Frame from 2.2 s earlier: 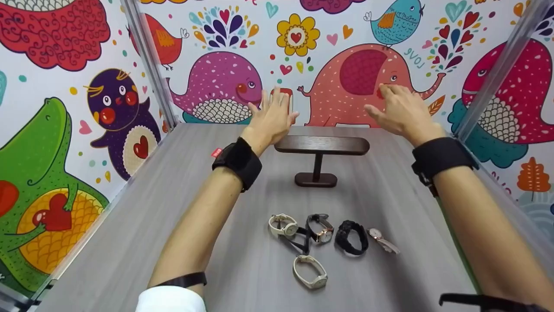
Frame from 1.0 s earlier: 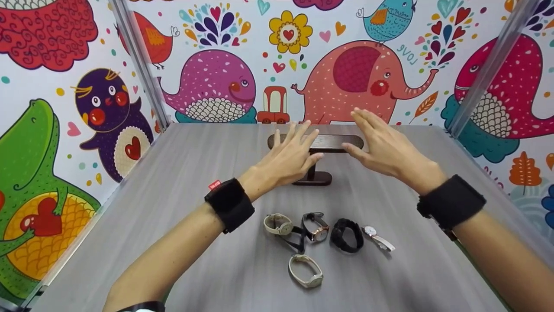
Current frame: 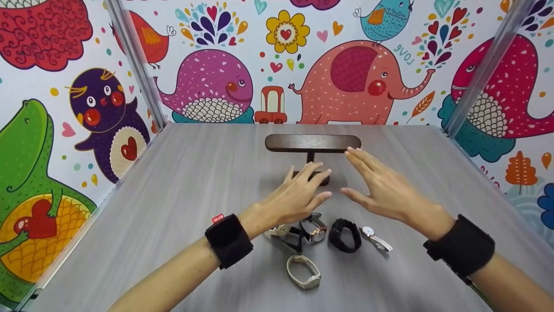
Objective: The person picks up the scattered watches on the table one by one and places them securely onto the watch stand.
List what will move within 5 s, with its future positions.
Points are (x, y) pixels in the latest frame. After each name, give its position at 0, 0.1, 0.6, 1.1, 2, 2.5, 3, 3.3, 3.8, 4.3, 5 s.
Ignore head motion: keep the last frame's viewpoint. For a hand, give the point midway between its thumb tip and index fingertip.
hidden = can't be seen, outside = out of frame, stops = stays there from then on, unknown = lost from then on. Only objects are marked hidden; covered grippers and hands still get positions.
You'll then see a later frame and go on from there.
chunky black watch: (345, 236) (345, 236) (345, 236) (345, 236) (344, 233) (344, 233) (343, 223) (339, 215) (338, 209) (336, 205) (336, 200)
left hand: (330, 186) (330, 189) (338, 208) (336, 220) (339, 236) (338, 236) (341, 225) (340, 217) (335, 213) (334, 209) (324, 199)
right hand: (344, 177) (343, 181) (343, 200) (344, 219) (344, 241) (342, 240) (344, 229) (342, 221) (338, 215) (337, 210) (337, 206)

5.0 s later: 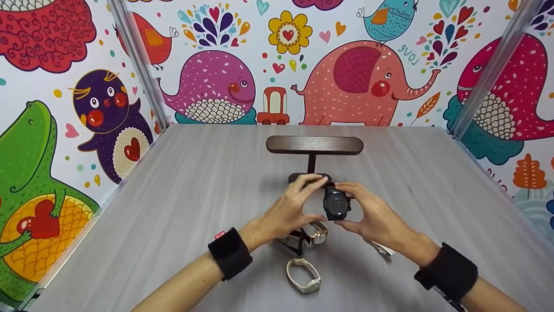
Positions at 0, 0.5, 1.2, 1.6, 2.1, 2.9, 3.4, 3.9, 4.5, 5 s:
chunky black watch: (337, 204) (342, 202) (347, 201) (353, 191) (371, 162) (374, 144) (363, 143) (358, 145) (354, 144) (349, 145)
left hand: (324, 202) (280, 151) (283, 143) stops
right hand: (337, 209) (342, 207) (348, 206) (353, 197) (372, 168) (373, 149) (363, 148) (359, 150) (354, 149) (349, 149)

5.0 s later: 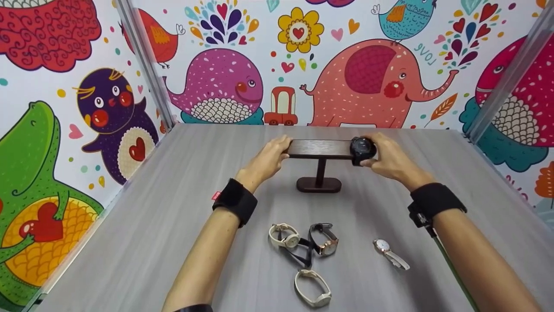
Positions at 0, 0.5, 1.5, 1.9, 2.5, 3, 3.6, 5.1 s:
chunky black watch: (362, 150) (352, 150) (334, 148) stops
left hand: (290, 151) (290, 151) (290, 151) (290, 151) (307, 157) (325, 191) (334, 227) (324, 255)
right hand: (362, 154) (351, 154) (333, 154) (334, 154) (336, 151) (345, 175) (341, 212) (331, 252)

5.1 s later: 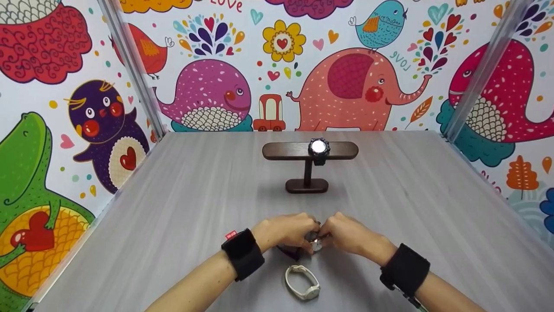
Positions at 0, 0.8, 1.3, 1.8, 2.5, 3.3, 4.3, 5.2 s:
rose-gold watch with dark strap: (316, 240) (323, 235) (324, 221) (321, 214) (319, 213) (277, 184) (264, 150) (270, 150)
left hand: (313, 251) (326, 243) (328, 226) (324, 220) (323, 219) (281, 189) (267, 155) (272, 155)
right hand: (319, 248) (326, 235) (327, 216) (327, 216) (323, 214) (335, 183) (348, 156) (347, 157)

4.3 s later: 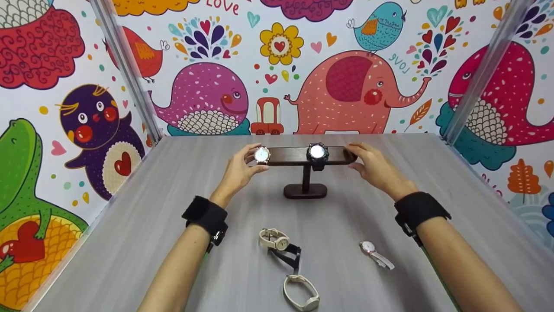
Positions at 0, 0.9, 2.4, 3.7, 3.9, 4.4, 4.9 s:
rose-gold watch with dark strap: (261, 155) (268, 155) (290, 154) (298, 154) stops
left hand: (265, 160) (270, 161) (291, 161) (299, 160) (303, 156) (324, 170) (346, 215)
right hand: (347, 161) (347, 162) (347, 162) (347, 163) (347, 164) (356, 170) (377, 198)

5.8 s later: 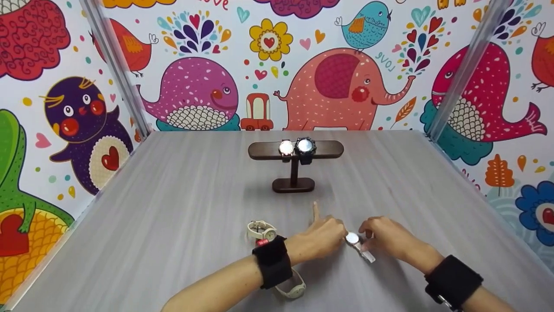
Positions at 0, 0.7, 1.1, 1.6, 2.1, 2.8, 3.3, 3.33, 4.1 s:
slim watch with white dial and pale strap: (356, 242) (354, 242) (352, 241) (352, 239) (351, 212) (344, 203) (336, 205) (335, 206) (329, 209)
left hand: (337, 246) (336, 253) (337, 252) (339, 247) (348, 224) (343, 208) (336, 209) (335, 210) (328, 213)
right hand: (360, 247) (350, 249) (348, 246) (347, 241) (345, 216) (343, 205) (336, 213) (336, 213) (329, 215)

